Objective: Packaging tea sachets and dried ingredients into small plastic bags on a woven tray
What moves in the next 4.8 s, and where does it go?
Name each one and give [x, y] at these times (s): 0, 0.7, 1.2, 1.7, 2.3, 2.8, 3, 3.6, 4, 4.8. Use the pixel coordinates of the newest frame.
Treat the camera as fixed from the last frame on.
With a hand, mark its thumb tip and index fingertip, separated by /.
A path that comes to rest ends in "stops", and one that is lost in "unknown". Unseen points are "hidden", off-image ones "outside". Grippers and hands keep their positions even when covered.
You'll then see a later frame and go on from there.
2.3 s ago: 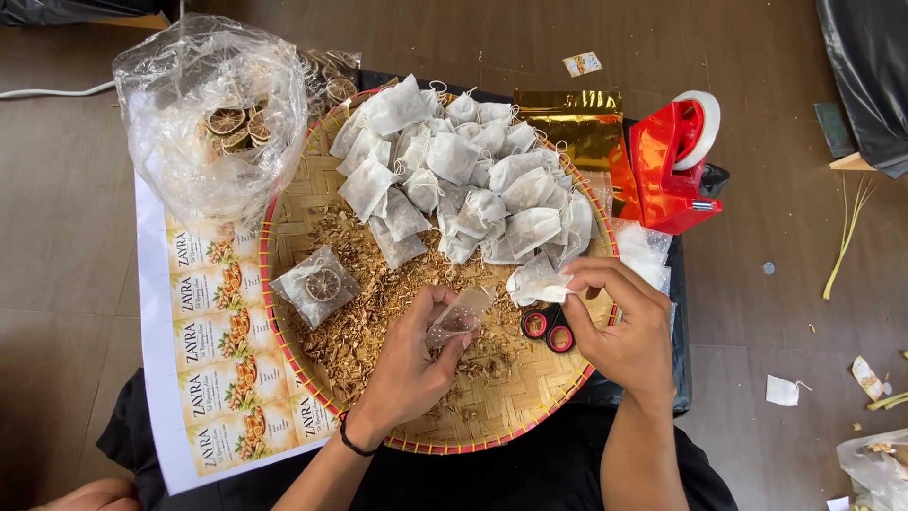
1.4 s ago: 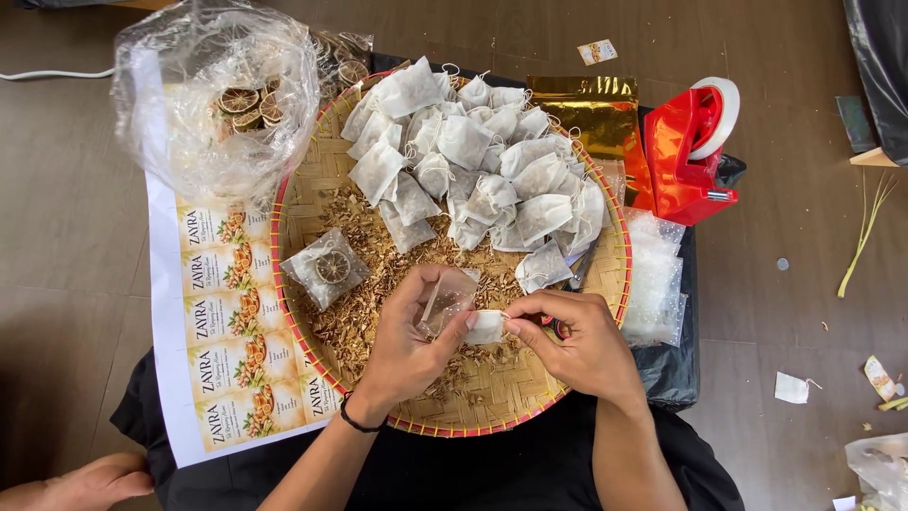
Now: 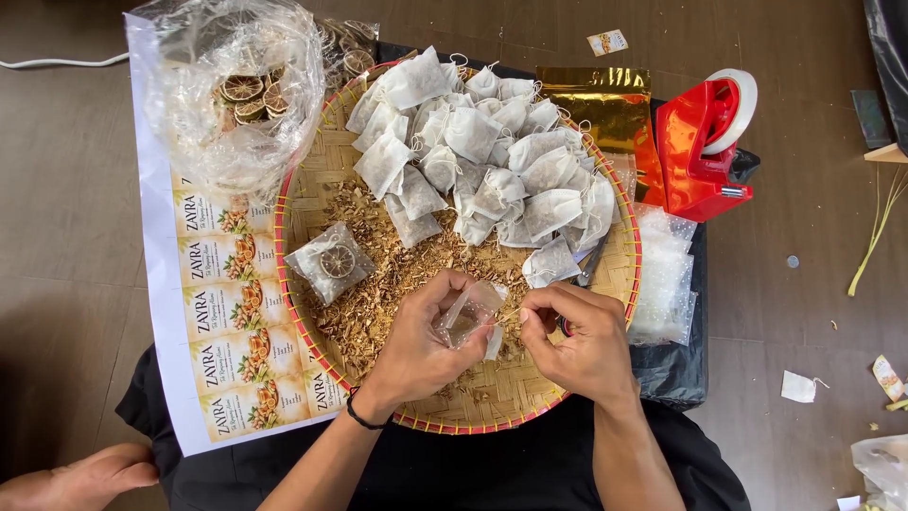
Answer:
small clear plastic bag: [465, 314] [466, 309] [460, 296] [473, 309] [472, 311] [471, 315] [472, 312] [475, 319] [474, 313] [493, 306]
white tea sachet: [492, 339] [493, 335] [501, 328] [539, 332] [509, 318] [473, 320] [473, 319] [474, 328] [470, 325] [485, 313]
left hand: [485, 335]/[485, 300] [484, 329]/[479, 290] [486, 327]/[481, 285] [487, 327]/[485, 303] [482, 336]/[491, 305] [474, 338]/[489, 306] [472, 341]/[489, 303] [477, 345]/[491, 311] [480, 343]/[490, 308] [482, 336]/[486, 252]
right hand: [530, 306]/[521, 320] [519, 332]/[516, 314] [517, 327]/[513, 303] [574, 335]/[584, 327] [549, 320]/[538, 319] [510, 356]/[477, 316] [497, 352]/[485, 316] [488, 354]/[472, 326] [498, 346]/[495, 323] [492, 322]/[474, 311]

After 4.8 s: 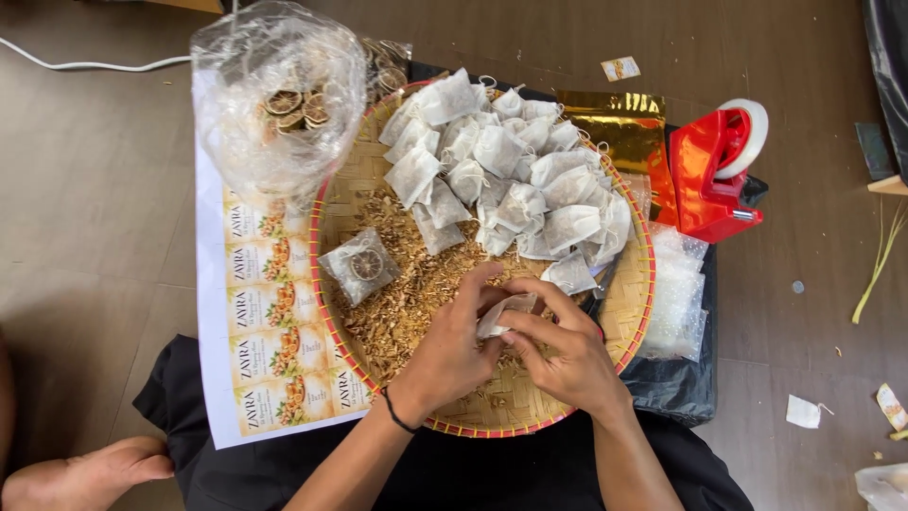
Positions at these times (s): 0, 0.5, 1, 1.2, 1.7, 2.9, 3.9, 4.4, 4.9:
small clear plastic bag: [506, 315] [503, 304] [501, 302] [502, 303] [500, 303] [529, 279] stops
white tea sachet: [498, 322] [499, 309] [496, 308] [497, 308] [495, 310] [524, 284] [532, 289] [529, 290] hidden
dried lime slice: hidden hidden hidden hidden hidden [537, 260] [533, 279] hidden hidden
left hand: [495, 345]/[501, 264] [381, 220]/[399, 174] [316, 124]/[316, 119] [315, 126]/[314, 111] [331, 126]/[313, 114] [514, 254]/[528, 256] [517, 277]/[518, 279] [516, 282]/[525, 284] [521, 299]/[537, 290]
right hand: [505, 331]/[488, 320] [513, 322]/[505, 302] [512, 322]/[505, 303] [513, 324]/[503, 303] [512, 323]/[504, 303] [531, 297]/[527, 287] [532, 298]/[531, 295] stops

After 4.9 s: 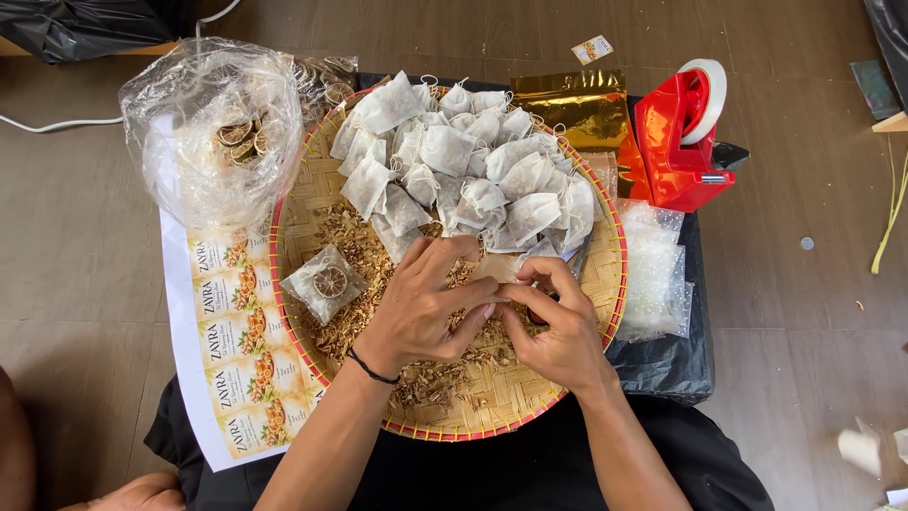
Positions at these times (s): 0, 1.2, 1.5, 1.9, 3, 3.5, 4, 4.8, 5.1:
small clear plastic bag: [498, 277] [494, 285] [498, 283] [501, 283] [500, 298] [495, 317] stops
white tea sachet: hidden [494, 294] [495, 290] [496, 288] [499, 308] [495, 320] stops
left hand: [485, 302]/[501, 291] [473, 303]/[489, 236] [474, 297]/[489, 237] [476, 299]/[493, 243] [486, 301]/[501, 265] [474, 291]/[505, 283] [461, 301]/[492, 305] [447, 303]/[488, 316] [450, 300]/[488, 313]
right hand: [500, 301]/[494, 297] [497, 307]/[502, 297] [498, 303]/[501, 292] [501, 301]/[486, 288] [516, 301]/[539, 247] [518, 299]/[509, 281] [527, 299]/[520, 299] [531, 302]/[519, 314] [549, 320]/[519, 313]

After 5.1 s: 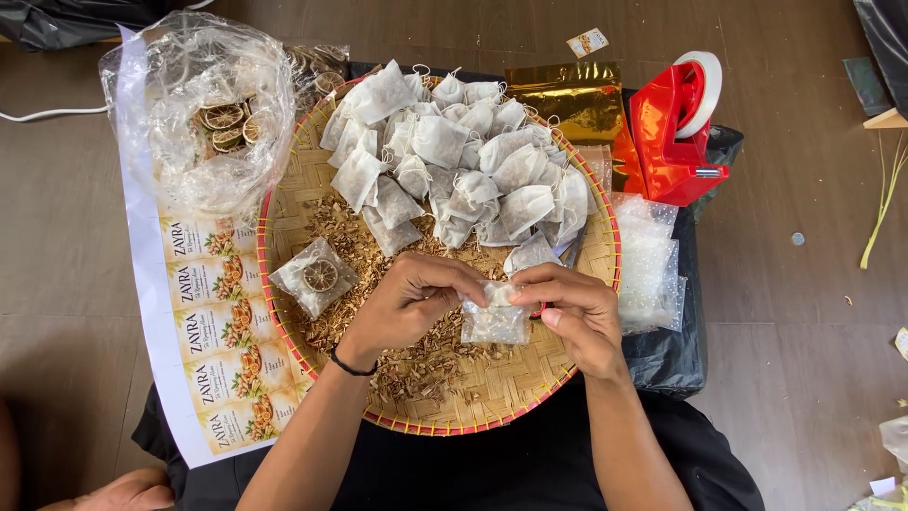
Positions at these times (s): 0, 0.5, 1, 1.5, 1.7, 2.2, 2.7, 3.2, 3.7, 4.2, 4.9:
small clear plastic bag: [495, 314] [497, 309] [495, 304] [494, 298] [496, 299] [494, 304] [492, 303] [496, 305] [499, 295] stops
white tea sachet: [495, 314] [497, 309] [495, 304] [494, 298] [496, 299] [494, 304] [492, 303] [496, 305] [499, 295] stops
left hand: [447, 295]/[485, 308] [454, 296]/[487, 303] [462, 290]/[486, 288] [463, 285]/[493, 277] [462, 279]/[491, 263] [465, 285]/[500, 274] [456, 284]/[504, 283] [459, 296]/[503, 284] [464, 296]/[504, 250] [466, 302]/[498, 246] [469, 294]/[509, 254]
right hand: [548, 316]/[517, 308] [520, 297]/[513, 294] [527, 295]/[516, 288] [521, 289]/[517, 284] [521, 289]/[517, 287] [522, 290]/[511, 291] [525, 287]/[512, 285] [526, 286]/[513, 287] [522, 286]/[518, 284] [523, 285]/[515, 285] [519, 287]/[509, 287]

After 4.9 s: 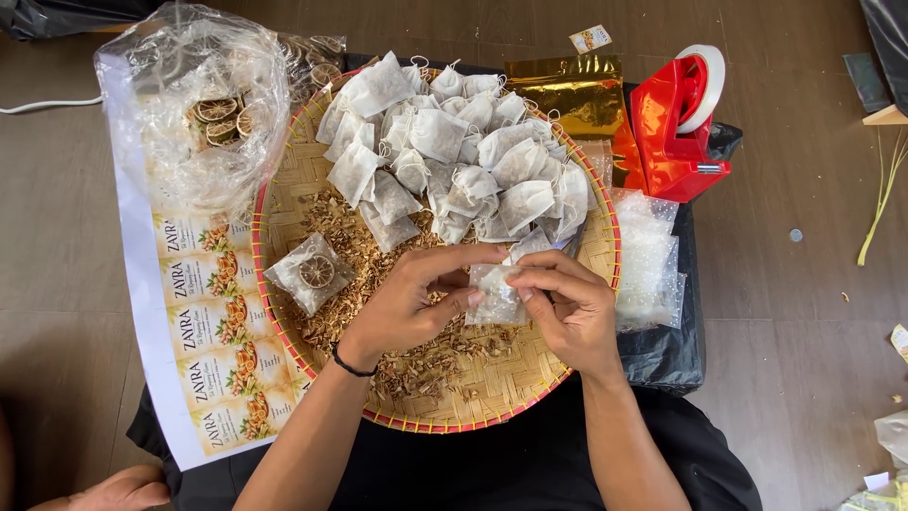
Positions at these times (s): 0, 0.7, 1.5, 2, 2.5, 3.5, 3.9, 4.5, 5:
piece of clear tape: hidden hidden hidden [709, 157] [699, 187] hidden hidden hidden hidden
left hand: [469, 291]/[509, 251] [457, 279]/[501, 276] [458, 276]/[496, 273] [460, 276]/[497, 279] [458, 276]/[495, 279] [460, 279]/[490, 279] [460, 290]/[495, 290] [470, 288]/[491, 294] [468, 281]/[489, 289]
right hand: [519, 285]/[508, 284] [518, 281]/[501, 278] [701, 145]/[695, 157] [733, 139]/[725, 153] [710, 183]/[708, 192] [517, 296]/[507, 301] [498, 308]/[498, 315] [515, 300]/[507, 307] [509, 313]/[516, 299]

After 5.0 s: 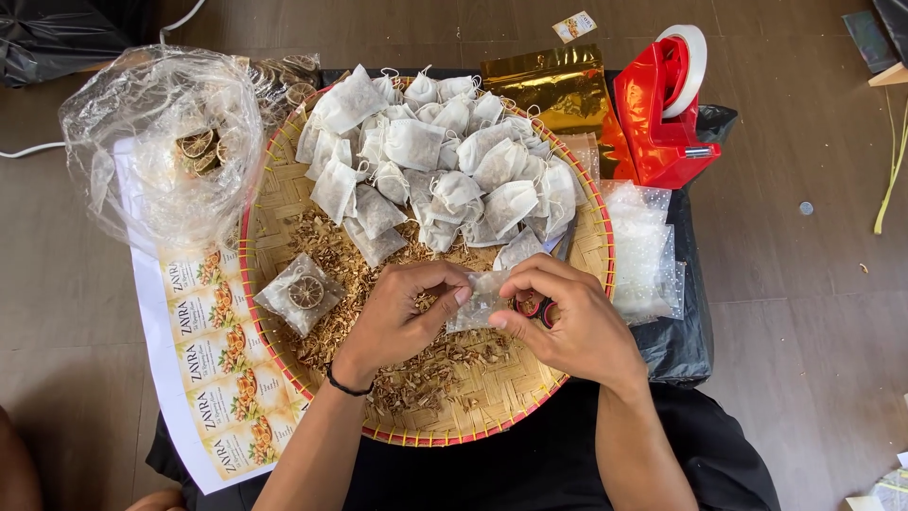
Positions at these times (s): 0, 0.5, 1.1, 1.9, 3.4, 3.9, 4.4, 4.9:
white tea sachet: [478, 304] [481, 302] [482, 300] [484, 288] [477, 285] stops
left hand: [453, 290]/[475, 297] [455, 289]/[473, 296] [457, 292]/[469, 301] [458, 286]/[471, 287] [456, 283]/[457, 289] [453, 286]/[432, 257] [450, 286]/[454, 262] [448, 286]/[450, 263]
right hand: [495, 320]/[503, 304] [506, 307]/[505, 315] [511, 306]/[503, 316] [511, 292]/[505, 294] [500, 291]/[501, 288] [503, 292]/[509, 288] [508, 294]/[524, 279] [522, 299]/[523, 260]

